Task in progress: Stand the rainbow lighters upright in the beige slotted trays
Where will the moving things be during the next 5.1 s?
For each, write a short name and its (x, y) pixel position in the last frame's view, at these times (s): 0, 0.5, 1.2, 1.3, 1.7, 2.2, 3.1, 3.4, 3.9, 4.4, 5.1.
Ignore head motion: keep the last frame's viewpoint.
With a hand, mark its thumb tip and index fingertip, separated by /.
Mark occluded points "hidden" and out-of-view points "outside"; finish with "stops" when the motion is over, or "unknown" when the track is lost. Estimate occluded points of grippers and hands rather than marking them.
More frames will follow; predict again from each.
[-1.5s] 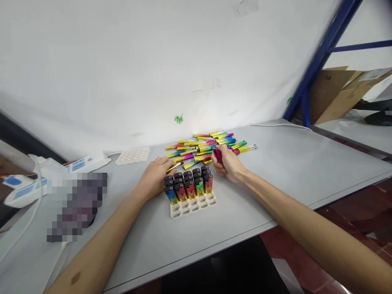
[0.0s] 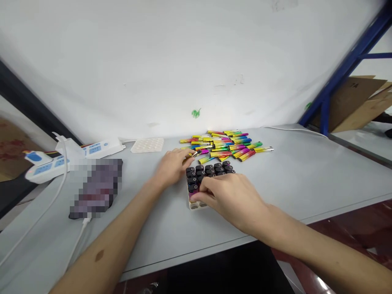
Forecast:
silver and gold lighter: (192, 155) (198, 149) (233, 148) (233, 149) (233, 152) (236, 149) (235, 150) (236, 146) (218, 171) (205, 192) (203, 190)
blue and gold lighter: (205, 160) (205, 160) (205, 160) (205, 160) (194, 160) (195, 160) (196, 160) (196, 160) (196, 161) (196, 162) (203, 149)
left hand: (193, 158)/(195, 154) (199, 151)/(198, 151) (193, 167)/(193, 168) (190, 166)/(189, 167) (186, 169)/(192, 162) (187, 168)/(191, 162) (186, 168)/(191, 162) (186, 168)/(191, 162) (186, 168)/(193, 162) (189, 166)/(194, 162) (203, 156)/(195, 153)
right hand: (194, 196)/(208, 200) (203, 150)/(203, 150) (229, 139)/(225, 145) (230, 138)/(223, 144) (228, 139)/(229, 144) (234, 137)/(236, 154) (232, 140)/(235, 154) (235, 134)/(229, 147) (217, 170)/(223, 162) (206, 194)/(214, 191) (208, 150)/(209, 152)

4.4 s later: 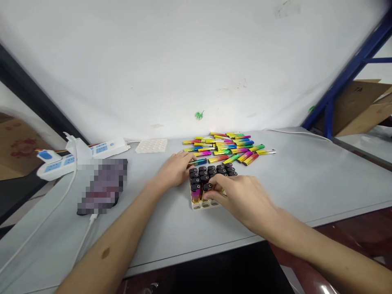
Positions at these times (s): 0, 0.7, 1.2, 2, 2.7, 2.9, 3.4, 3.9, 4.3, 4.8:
blue and gold lighter: (198, 163) (205, 151) (236, 140) (235, 146) (235, 147) (235, 148) (230, 146) (226, 162) (213, 188) (212, 190)
magenta and gold lighter: (205, 154) (204, 153) (204, 153) (196, 162) stops
left hand: (192, 167)/(196, 163) (205, 157)/(198, 155) (199, 162)/(203, 154) (197, 167)/(197, 163) (196, 168)/(197, 164) (197, 167)/(197, 164) (194, 169)/(197, 164) (195, 169)/(198, 164) (196, 167)/(197, 166) (196, 166)/(198, 165)
right hand: (208, 194)/(216, 192) (211, 152)/(211, 154) (230, 137)/(235, 142) (236, 134)/(239, 152) (235, 137)/(239, 151) (235, 137)/(239, 152) (230, 137)/(230, 150) (236, 151)/(234, 150) (217, 190)/(219, 180) (217, 189)/(221, 179)

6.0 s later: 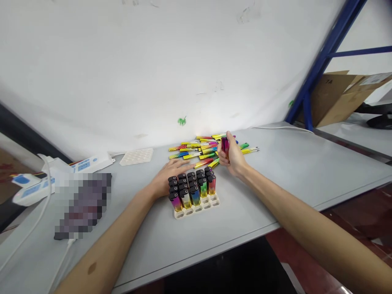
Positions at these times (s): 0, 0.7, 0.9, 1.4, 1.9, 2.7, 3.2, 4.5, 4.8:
magenta and gold lighter: (225, 147) (222, 149) (222, 150) (219, 152) (213, 158) (205, 192) stops
red and gold lighter: (184, 164) (186, 167) (186, 168) (185, 169) (184, 168) (185, 168) (186, 168) (219, 149) (221, 154)
left hand: (187, 180)/(195, 167) (177, 177)/(184, 165) (178, 177)/(184, 170) (179, 176)/(183, 171) (179, 169)/(182, 169) (181, 168)/(182, 170) (181, 170)/(182, 171) (185, 170)/(186, 165) (183, 176)/(186, 166)
right hand: (226, 130)/(222, 150) (220, 137)/(222, 155) (219, 139)/(221, 157) (217, 139)/(216, 159) (208, 147)/(212, 156) (205, 196)/(203, 184) (206, 197)/(203, 185) (217, 140)/(218, 147) (222, 135)/(218, 156)

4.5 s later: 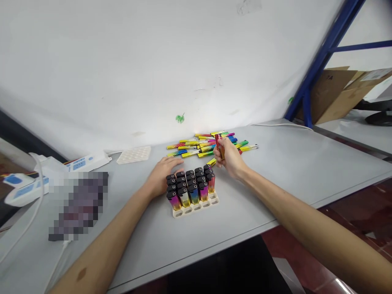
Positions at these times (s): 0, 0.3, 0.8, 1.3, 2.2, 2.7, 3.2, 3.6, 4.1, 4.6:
red and gold lighter: (219, 146) (221, 152) (223, 150) (221, 151) (216, 176) (214, 187) stops
green and gold lighter: (211, 163) (211, 163) (211, 163) (211, 163) (211, 163) (211, 163) (214, 160) (212, 161) (217, 150) (219, 154)
left hand: (184, 169)/(185, 163) (182, 174)/(185, 164) (181, 176)/(184, 164) stops
right hand: (216, 137)/(218, 145) (222, 132)/(218, 154) (221, 139)/(224, 155) (220, 141)/(222, 156) (217, 161)/(220, 160) (217, 186)/(221, 177) (219, 162)/(214, 159) (212, 164)/(209, 165) (213, 152)/(212, 152) (216, 139)/(217, 152)

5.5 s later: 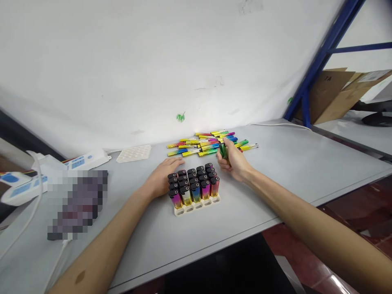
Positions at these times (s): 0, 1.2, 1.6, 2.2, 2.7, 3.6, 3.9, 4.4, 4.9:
green and gold lighter: (223, 150) (183, 196) (176, 207) stops
red and gold lighter: hidden (228, 157) (228, 157) (237, 159) (240, 160) (224, 149) stops
right hand: (221, 139)/(223, 157) (187, 196)/(189, 185) (176, 212)/(180, 204) (203, 163)/(218, 174) (240, 163)/(245, 163) (220, 139)/(221, 145) (225, 136)/(227, 155) (223, 139)/(227, 155) (223, 141)/(226, 156)

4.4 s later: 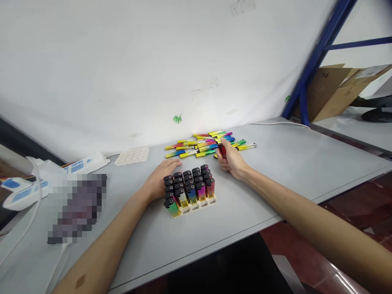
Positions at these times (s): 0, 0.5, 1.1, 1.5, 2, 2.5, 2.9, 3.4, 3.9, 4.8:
red and gold lighter: (222, 151) (222, 153) (219, 154) (219, 149) (182, 202) stops
magenta and gold lighter: (222, 155) (222, 155) (222, 155) (222, 155) (222, 155) (222, 155) (226, 154) (230, 154) (234, 146) (230, 149)
right hand: (220, 140)/(223, 156) (219, 142)/(223, 157) (216, 143)/(210, 153) (214, 148)/(212, 147) (184, 204)/(182, 198) (185, 207)/(183, 204) (208, 149)/(209, 154) (226, 156)/(230, 156) (234, 148)/(236, 152) (228, 139)/(233, 154)

